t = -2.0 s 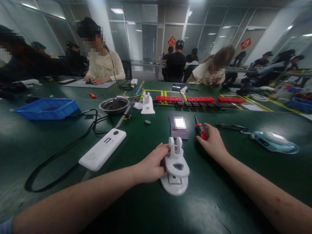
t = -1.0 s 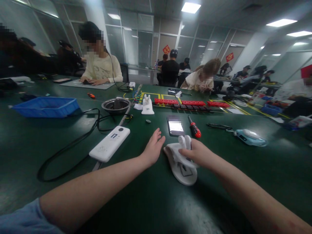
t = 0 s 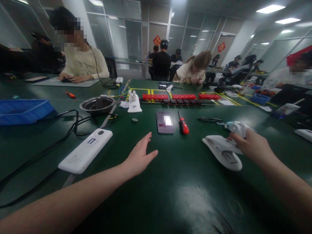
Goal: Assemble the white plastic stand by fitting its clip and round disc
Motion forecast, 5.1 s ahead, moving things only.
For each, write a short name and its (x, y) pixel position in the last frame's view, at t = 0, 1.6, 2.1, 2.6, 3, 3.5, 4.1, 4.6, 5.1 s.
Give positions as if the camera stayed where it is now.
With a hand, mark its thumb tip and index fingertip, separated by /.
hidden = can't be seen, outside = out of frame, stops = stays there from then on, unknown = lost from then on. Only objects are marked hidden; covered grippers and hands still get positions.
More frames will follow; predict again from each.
white plastic stand base: hidden (222, 153) (205, 161) (161, 156) (160, 152) (163, 152) (164, 152) (171, 149) (163, 151)
round metal disc: hidden hidden hidden hidden hidden hidden (178, 158) (179, 152) (181, 148)
left hand: (157, 150)/(151, 132) (163, 175)/(173, 154) (161, 163)/(166, 142) (154, 152)/(156, 133) (149, 151)/(151, 131) (160, 154)/(154, 134) (159, 154)/(157, 136) (169, 146)/(172, 131) (160, 148)/(161, 134)

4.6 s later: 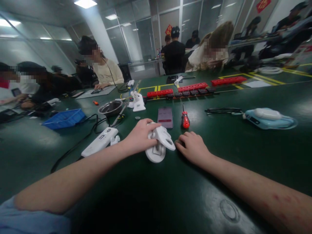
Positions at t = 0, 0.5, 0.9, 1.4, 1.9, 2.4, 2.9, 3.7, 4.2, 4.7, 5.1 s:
white plastic stand base: (159, 143) (155, 145) (155, 145) (153, 147) (152, 146) (153, 153) (154, 154) (152, 153) (151, 153) (147, 140) (150, 146)
white forked plastic clip: (115, 140) (115, 140) (115, 140) (115, 140) (124, 126) (156, 132) (153, 130) (158, 135) (155, 133) (146, 124) (148, 125)
round metal disc: (173, 147) (176, 142) (177, 143) (177, 143) (177, 143) (177, 143) (177, 143) (177, 143) (165, 138) (149, 130) (142, 136)
left hand: (157, 140)/(161, 125) (151, 142)/(153, 129) (152, 143)/(151, 128) (148, 145)/(150, 136) (148, 145)/(150, 133) (150, 148)/(151, 133) (152, 149)/(153, 133) (152, 149)/(153, 133) (150, 150)/(149, 137) (141, 131)/(146, 139) (145, 140)/(146, 140)
right hand: (176, 142)/(180, 145) (175, 141)/(179, 144) (177, 137)/(178, 139) (117, 131)/(120, 130) (114, 127)/(115, 124) (144, 126)/(150, 128) (141, 134)/(144, 127) (149, 122)/(152, 119) (174, 145)/(176, 144) (144, 130)/(142, 129) (143, 133)/(142, 133)

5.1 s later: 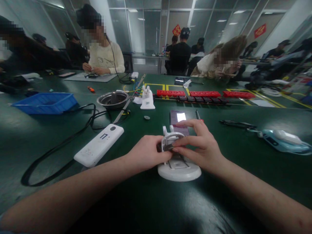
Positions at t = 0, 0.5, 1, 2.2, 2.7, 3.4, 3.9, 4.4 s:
white plastic stand base: (177, 161) (177, 166) (173, 155) (176, 155) (177, 159) (177, 154) (176, 159) (177, 160)
left hand: (172, 153)/(171, 151) (169, 152)/(165, 155) (167, 145)/(161, 151) (168, 150)/(166, 157) (168, 151)/(165, 158) (168, 149)/(167, 154) (176, 157)/(177, 147) (176, 158)/(177, 148)
right hand: (177, 146)/(176, 146) (181, 149)/(177, 141) (187, 141)/(190, 142) (177, 153)/(180, 155) (176, 152)/(179, 155) (173, 149)/(175, 117) (171, 151)/(170, 127) (172, 151)/(168, 132)

